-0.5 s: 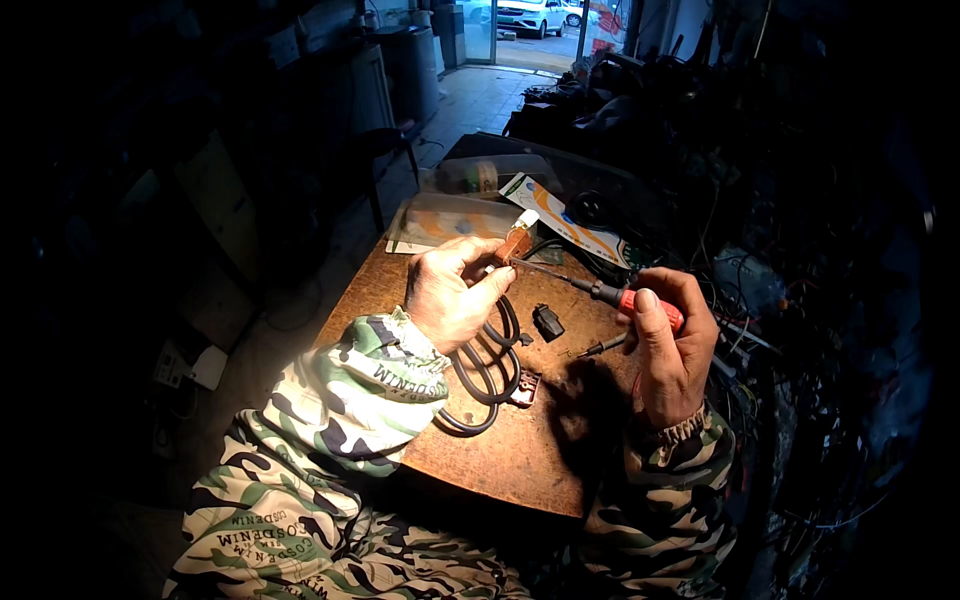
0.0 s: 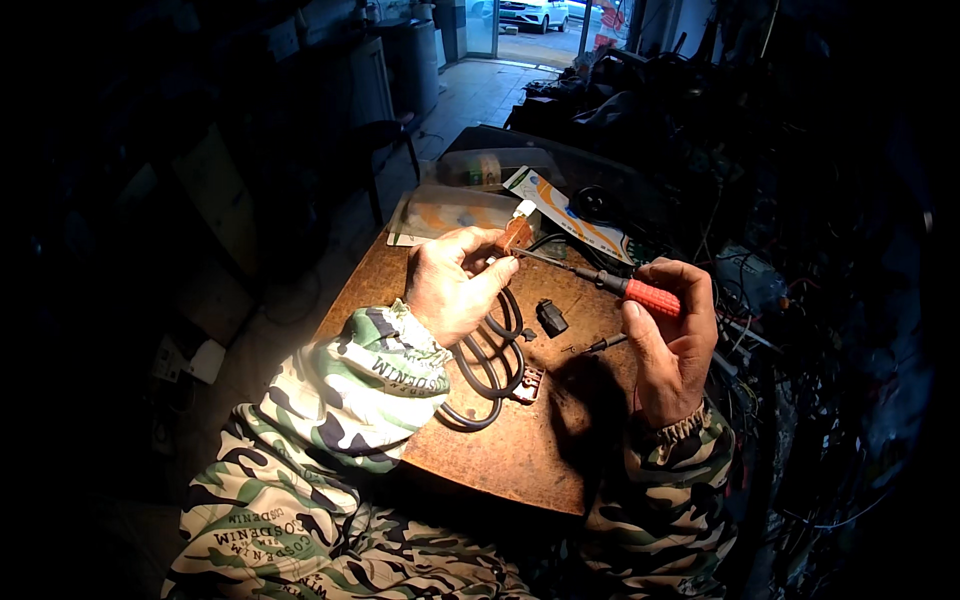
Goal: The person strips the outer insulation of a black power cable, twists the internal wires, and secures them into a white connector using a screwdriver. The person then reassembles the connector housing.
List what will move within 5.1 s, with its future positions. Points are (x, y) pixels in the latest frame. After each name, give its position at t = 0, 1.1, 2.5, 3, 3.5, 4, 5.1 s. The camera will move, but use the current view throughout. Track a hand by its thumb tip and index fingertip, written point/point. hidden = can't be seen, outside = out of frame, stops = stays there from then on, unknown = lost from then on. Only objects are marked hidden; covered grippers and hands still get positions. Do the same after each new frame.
right hand: (636, 294)/(649, 274) (626, 302)/(634, 294) (630, 301)/(632, 293) (631, 298)/(634, 301) (626, 300)/(634, 300) (625, 302)/(636, 299) (626, 298)/(620, 305)

